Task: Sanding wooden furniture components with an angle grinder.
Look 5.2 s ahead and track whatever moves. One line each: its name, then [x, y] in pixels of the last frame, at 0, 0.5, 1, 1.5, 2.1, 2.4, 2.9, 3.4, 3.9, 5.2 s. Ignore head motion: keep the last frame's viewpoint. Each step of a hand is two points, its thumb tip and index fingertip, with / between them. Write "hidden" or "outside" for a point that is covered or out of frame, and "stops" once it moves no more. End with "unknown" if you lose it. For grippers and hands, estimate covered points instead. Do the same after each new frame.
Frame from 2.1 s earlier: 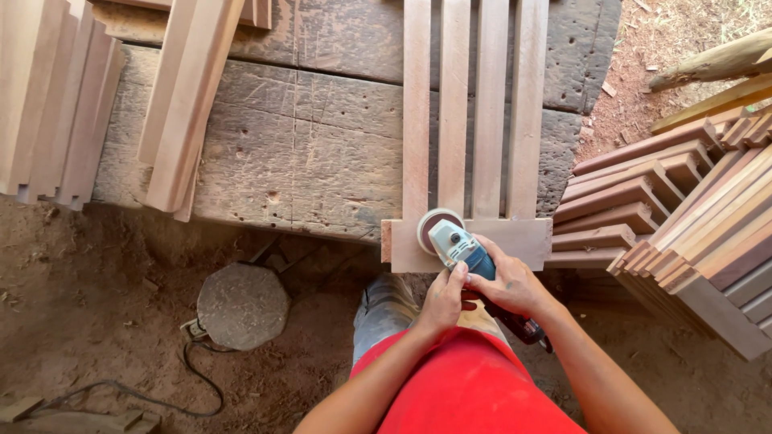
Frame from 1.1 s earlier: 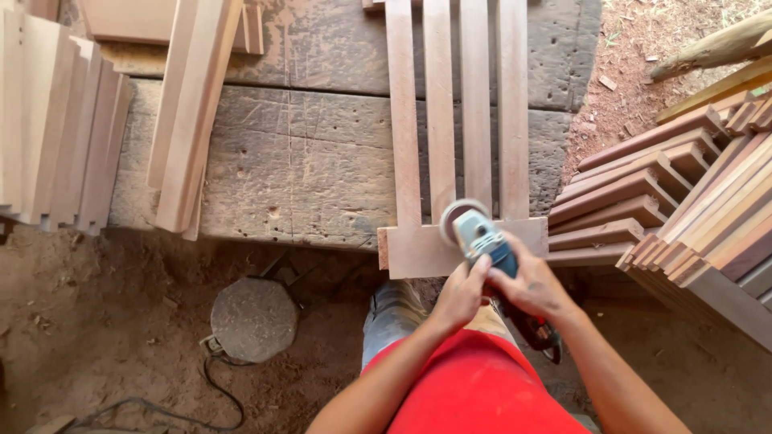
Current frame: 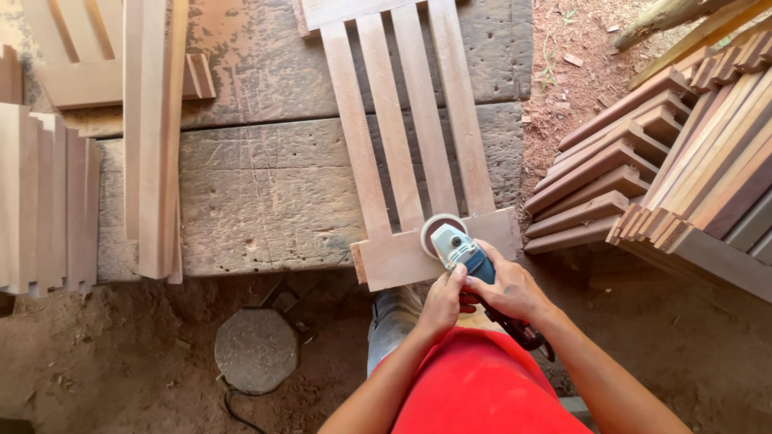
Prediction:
blue and silver angle grinder: [474, 264] [513, 272] [557, 269] [502, 265] [464, 257] [444, 261] [402, 276] [486, 265] [458, 269] [506, 275]
left hand: [460, 264]/[468, 282] [508, 266]/[509, 291] [551, 268]/[537, 289] [487, 261]/[495, 281] [451, 260]/[462, 279] [430, 265]/[442, 281] [385, 279]/[402, 293] [471, 261]/[483, 285] [444, 272]/[455, 288] [490, 275]/[498, 290]
right hand: [463, 282]/[470, 239] [503, 287]/[510, 249] [540, 266]/[558, 246] [488, 275]/[500, 240] [449, 271]/[461, 233] [428, 277]/[439, 237] [389, 292]/[400, 250] [470, 277]/[484, 243] [442, 282]/[457, 247] [495, 288]/[504, 249]

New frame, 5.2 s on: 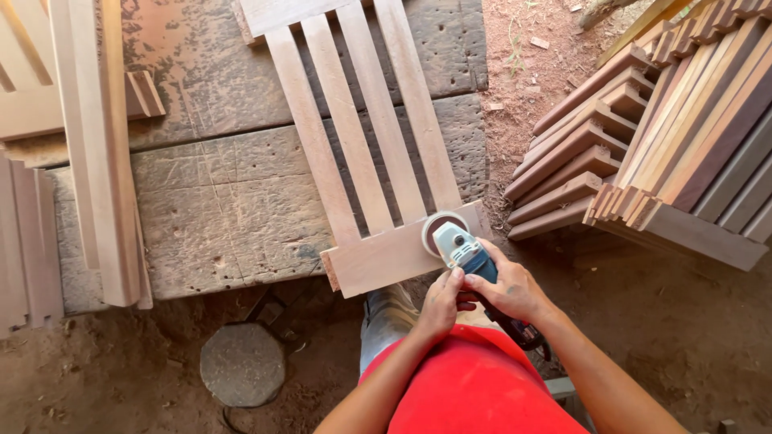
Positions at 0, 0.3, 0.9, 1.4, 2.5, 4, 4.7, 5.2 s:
blue and silver angle grinder: [475, 264] [493, 257] [502, 263] [464, 270] [473, 250] [424, 248] [486, 238] [408, 265]
left hand: [459, 266]/[470, 280] [478, 258]/[487, 274] [488, 261]/[491, 282] [445, 275]/[458, 283] [445, 251]/[462, 270] [403, 251]/[422, 266] [471, 237]/[479, 258] [390, 279]/[412, 283]
right hand: [464, 280]/[471, 238] [483, 268]/[490, 230] [487, 274]/[499, 239] [451, 286]/[462, 244] [469, 264]/[480, 230] [411, 262]/[420, 223] [466, 246]/[481, 214] [403, 283]/[410, 241]

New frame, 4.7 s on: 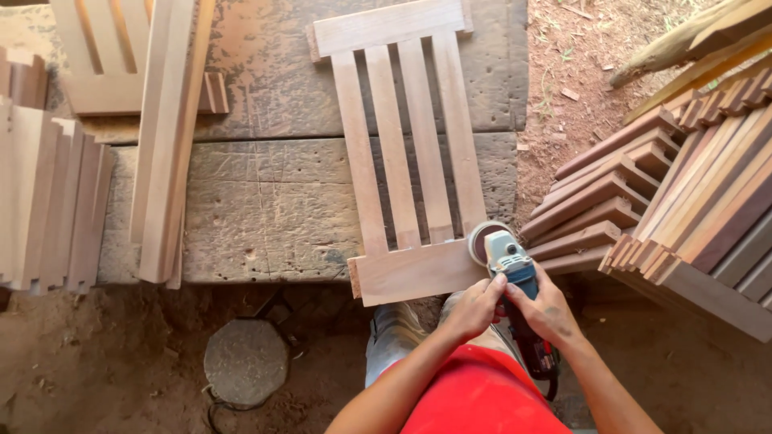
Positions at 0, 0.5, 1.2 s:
blue and silver angle grinder: [519, 277] [439, 290] [505, 284]
left hand: [504, 274]/[508, 297] [419, 300]/[439, 309] [487, 282]/[498, 297]
right hand: [501, 281]/[517, 253] [434, 306]/[445, 267] [493, 295]/[504, 259]

